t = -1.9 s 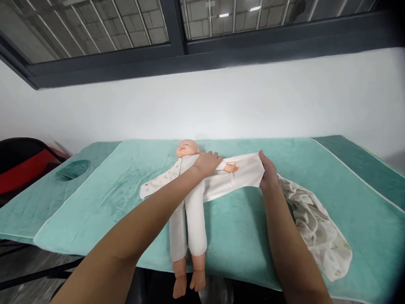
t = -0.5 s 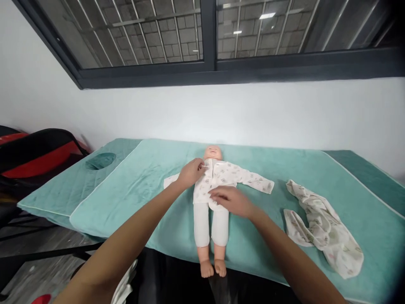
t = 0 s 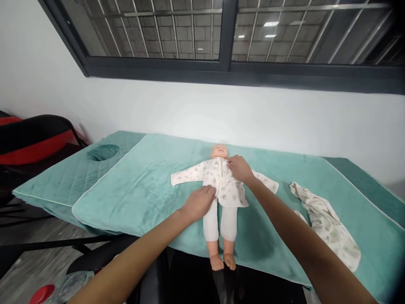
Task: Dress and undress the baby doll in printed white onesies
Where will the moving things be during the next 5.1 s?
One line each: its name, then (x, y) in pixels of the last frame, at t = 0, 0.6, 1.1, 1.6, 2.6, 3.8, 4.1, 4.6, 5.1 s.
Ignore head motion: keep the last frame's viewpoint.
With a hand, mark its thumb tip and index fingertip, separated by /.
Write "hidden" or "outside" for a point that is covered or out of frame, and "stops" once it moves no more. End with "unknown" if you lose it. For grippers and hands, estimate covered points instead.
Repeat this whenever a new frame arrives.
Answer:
printed white long-sleeved baby top: (223, 180) (223, 180) (232, 184) stops
left hand: (215, 198)/(213, 198) (179, 182)/(180, 173) (175, 183)/(180, 172) (226, 208)/(236, 203) (256, 210)/(262, 207) unknown
right hand: (229, 164)/(226, 163) (255, 183)/(253, 174) (277, 198)/(277, 193) (313, 203)/(315, 203) outside unknown

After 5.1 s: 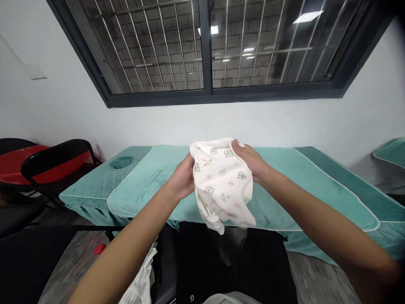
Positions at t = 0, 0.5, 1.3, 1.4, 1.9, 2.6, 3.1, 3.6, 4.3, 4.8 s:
printed white baby pants: (221, 182) (217, 185) (220, 175) (219, 176) (214, 195) (222, 211) (220, 196) (219, 185) (218, 184) (217, 187)
left hand: (196, 147)/(217, 154) (217, 173)/(217, 165) (217, 167)/(220, 164) (219, 174)/(220, 166) (218, 189)/(221, 187) (221, 207)/(222, 205) (223, 185)/(221, 182) (213, 169)/(214, 171) (218, 177)/(218, 176) (215, 174)/(216, 174)
right hand: (234, 141)/(220, 154) (228, 154)/(218, 159) (225, 158)/(217, 159) (224, 158)/(215, 162) (221, 182)/(225, 191) (230, 205)/(229, 206) (232, 183)/(232, 186) (235, 177)/(231, 183) (221, 168)/(218, 169) (216, 176)/(213, 178)

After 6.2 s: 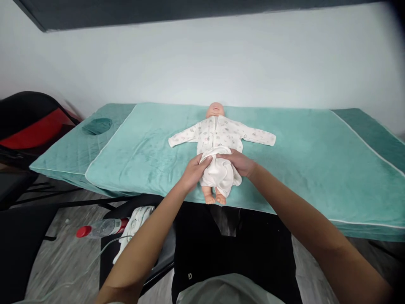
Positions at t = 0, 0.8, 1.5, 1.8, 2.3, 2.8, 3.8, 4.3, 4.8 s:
printed white long-sleeved baby top: (219, 135) (219, 135) (219, 135) (219, 135) (214, 135) (232, 137) (236, 127) stops
printed white baby pants: (219, 170) (210, 201) (212, 199) (209, 191) (209, 183) (209, 183) (209, 178) (212, 171) (212, 167)
left hand: (211, 157)/(214, 155) (200, 202)/(201, 196) (194, 199)/(199, 193) (190, 170)/(189, 179) (208, 156)/(205, 145) (172, 144)/(173, 146) (196, 144)/(193, 147) (199, 140)/(197, 143) (198, 135)/(198, 136)
right hand: (216, 155)/(210, 156) (208, 187)/(206, 185) (203, 192)/(208, 185) (205, 182)/(210, 176) (214, 155)/(217, 146) (263, 146)/(263, 149) (223, 153)/(229, 157) (227, 141)/(226, 141) (226, 130)/(229, 133)

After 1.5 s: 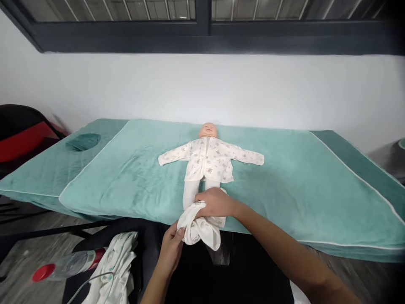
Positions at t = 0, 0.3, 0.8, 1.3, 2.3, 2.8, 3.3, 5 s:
printed white long-sleeved baby top: (209, 158) (209, 158) (204, 157) (223, 159) (227, 148) stops
printed white baby pants: (202, 225) (200, 216) (200, 207) (200, 207) (200, 201) (203, 193) (204, 188) (210, 191)
left hand: (183, 227)/(190, 218) (180, 193)/(179, 203) (200, 177)/(196, 165) (163, 164)/(164, 166) (188, 165)/(185, 167) (191, 160)/(188, 163) (190, 154)/(190, 156) (196, 159)/(193, 158)
right hand: (193, 218)/(199, 209) (196, 207)/(201, 199) (205, 176)/(209, 167) (253, 167)/(253, 169) (214, 174)/(221, 178) (218, 161)/(217, 161) (217, 151)/(220, 153) (223, 157)/(223, 158)

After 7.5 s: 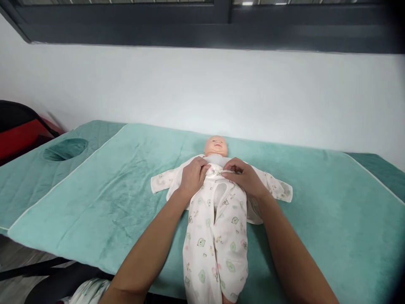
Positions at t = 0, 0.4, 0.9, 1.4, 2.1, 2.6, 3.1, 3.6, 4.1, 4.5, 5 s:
left hand: (207, 166)/(207, 167) (206, 167)/(205, 171) (204, 168)/(203, 170) (203, 165)/(201, 167) (200, 164)/(200, 165) (198, 183)/(197, 187) (203, 199)/(208, 186) (202, 197)/(204, 181) (201, 190)/(202, 180) (200, 184)/(200, 174) (203, 186)/(202, 176)
right hand: (225, 172)/(229, 170) (225, 173)/(232, 177) (247, 174)/(248, 179) (240, 185)/(241, 186) (236, 166)/(235, 165) (237, 182)/(229, 177) (238, 181)/(238, 180) (237, 188)/(229, 179) (235, 188)/(229, 176) (236, 182)/(231, 178) (237, 177)/(234, 176)

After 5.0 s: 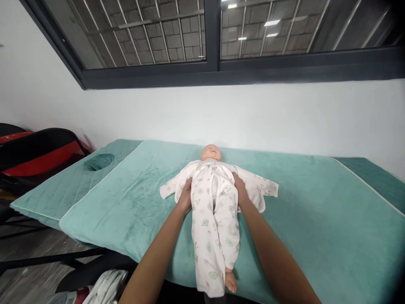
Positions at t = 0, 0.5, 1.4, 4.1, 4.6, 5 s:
printed white long-sleeved baby top: (249, 183) (249, 183) (249, 183) (234, 186) (226, 182) (223, 179)
printed white baby pants: (215, 221) (214, 218) (211, 220) (210, 229) stops
right hand: (230, 178)/(228, 178) (231, 181)/(228, 179) (234, 225)/(231, 231) (245, 175)/(247, 169) (245, 178)/(254, 184) (235, 170)/(237, 173)

